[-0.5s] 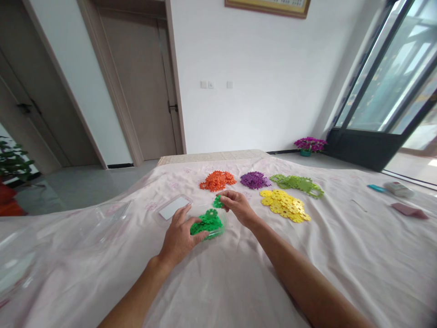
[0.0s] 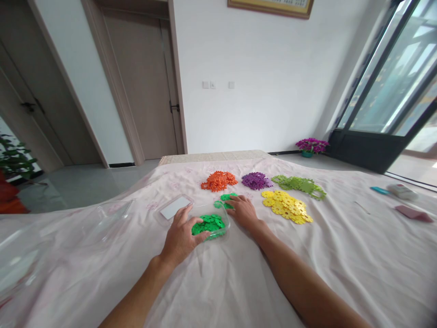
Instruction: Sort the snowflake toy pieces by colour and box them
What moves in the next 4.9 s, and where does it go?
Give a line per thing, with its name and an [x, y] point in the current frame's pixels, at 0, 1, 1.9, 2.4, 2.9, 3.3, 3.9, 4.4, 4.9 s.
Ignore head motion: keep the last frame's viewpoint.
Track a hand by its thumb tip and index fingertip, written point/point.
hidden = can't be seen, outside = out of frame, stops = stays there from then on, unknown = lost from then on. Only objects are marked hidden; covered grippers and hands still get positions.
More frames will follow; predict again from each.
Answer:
left hand: [207, 231]/[202, 222] [207, 230]/[199, 207] [208, 231]/[203, 220] stops
right hand: [226, 210]/[224, 203] [221, 199]/[215, 196] [235, 203]/[235, 198] [238, 204]/[235, 202] [229, 195]/[224, 195] [232, 200]/[229, 191] [227, 203]/[226, 201] [230, 207]/[235, 204] [230, 203]/[234, 200]

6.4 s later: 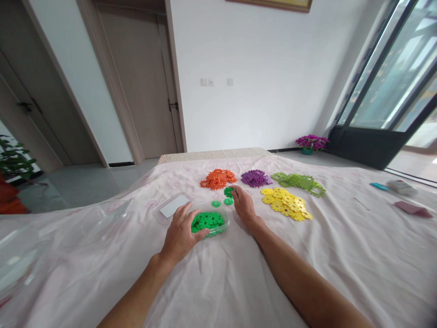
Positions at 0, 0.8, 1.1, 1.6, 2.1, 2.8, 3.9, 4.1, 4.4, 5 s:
bunch of green snowflake pieces: [229, 193] [229, 198] [229, 199] [225, 199] [218, 203] [224, 194] [210, 219] stops
left hand: [207, 229]/[200, 212] [208, 229]/[199, 208] [208, 229]/[199, 208] [207, 229]/[200, 209] [207, 228]/[200, 211] [208, 229]/[200, 208] [181, 211]/[181, 200] [174, 219]/[172, 211] [168, 215]/[169, 215] [170, 217]/[169, 211]
right hand: [232, 192]/[229, 189] [227, 202]/[231, 192] [227, 203]/[226, 197] [225, 201]/[222, 198] [220, 204]/[219, 200] [223, 196]/[226, 195] [229, 200]/[225, 197] [228, 204]/[225, 199] [234, 205]/[231, 199] [235, 203]/[233, 198]

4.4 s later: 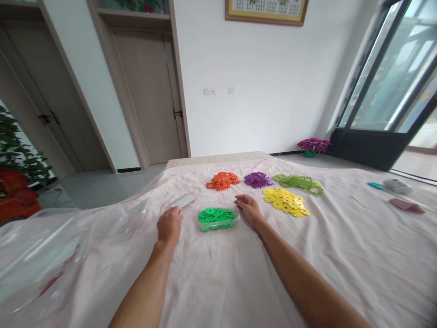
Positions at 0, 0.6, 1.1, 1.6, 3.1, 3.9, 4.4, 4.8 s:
clear plastic box: [218, 219] [218, 219] [218, 219] [218, 219] [217, 221] [217, 221] [216, 219] [183, 196]
clear lid with label: [183, 202] [183, 202] [187, 188] [215, 208] [217, 212] [216, 212] [214, 209] [182, 191]
left hand: [180, 212]/[181, 212] [181, 215]/[180, 210] [174, 189]/[175, 185] [205, 196]/[206, 199] [206, 215]/[203, 213] [205, 215]/[203, 212] [200, 213]/[199, 212] [179, 197]/[170, 198]
right hand: [238, 202]/[235, 198] [239, 201]/[237, 197] [239, 201]/[237, 196] [238, 197]/[232, 196] [231, 204]/[229, 201] [226, 196]/[228, 201] [232, 196]/[232, 201] [237, 203]/[235, 202]

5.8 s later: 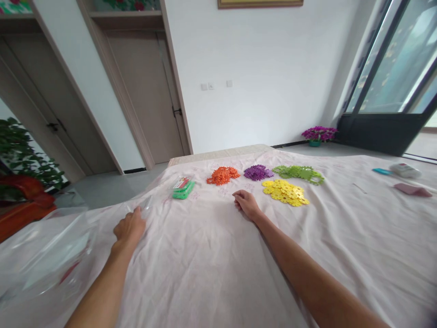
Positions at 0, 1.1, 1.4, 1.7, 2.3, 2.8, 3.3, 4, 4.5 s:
clear plastic box: [133, 217] [221, 219] [221, 219] [221, 219] [221, 219] [221, 219] [221, 219] [227, 204] [226, 205]
clear lid with label: [133, 214] [222, 214] [222, 214] [222, 214] [222, 214] [222, 214] [230, 217] [182, 208] [176, 211]
left hand: [141, 217]/[139, 208] [196, 199]/[197, 190] [182, 195]/[186, 186] [183, 195]/[186, 191] [182, 192]/[185, 194] [207, 213]/[210, 199] [228, 226]/[233, 214] [183, 212]/[190, 205] [191, 211]/[195, 199]
right hand: [235, 197]/[233, 196] [234, 196]/[232, 195] [234, 197]/[231, 196] [234, 198]/[231, 196] [234, 198]/[231, 196] [231, 194]/[227, 196] [231, 195]/[227, 198] [244, 190]/[240, 194] [241, 190]/[238, 198]

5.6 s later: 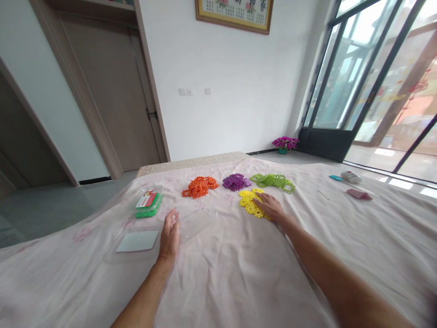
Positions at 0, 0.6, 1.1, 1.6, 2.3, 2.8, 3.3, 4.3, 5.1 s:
pile of yellow snowflake pieces: [254, 203] [246, 213] [242, 214] [231, 210] [228, 208] stops
handful of yellow snowflake pieces: hidden hidden hidden hidden hidden [231, 202] [217, 202] [191, 225] [191, 225]
right hand: [255, 199]/[257, 193] [256, 188]/[254, 187] [238, 195]/[234, 198] [236, 199]/[236, 199] [234, 198]/[234, 198] [228, 205]/[229, 201] [216, 202]/[217, 202] [229, 203]/[229, 198] [229, 200]/[229, 200]

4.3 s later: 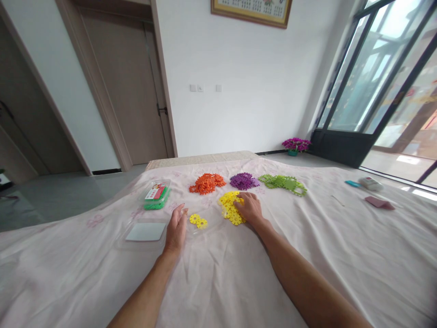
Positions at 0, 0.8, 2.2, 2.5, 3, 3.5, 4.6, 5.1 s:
handful of yellow snowflake pieces: [237, 200] [236, 199] [198, 219] [198, 219] hidden hidden hidden hidden
handful of yellow snowflake pieces: hidden hidden hidden [225, 209] [229, 201] [211, 213] [203, 216] [203, 216]
handful of yellow snowflake pieces: hidden hidden hidden hidden hidden hidden [233, 214] [222, 202]
right hand: [236, 202]/[236, 197] [236, 199]/[236, 198] [222, 216]/[223, 207] [223, 216]/[223, 207] [227, 200]/[230, 201] [219, 203]/[220, 199] [234, 214]/[229, 213] [222, 205]/[221, 205]

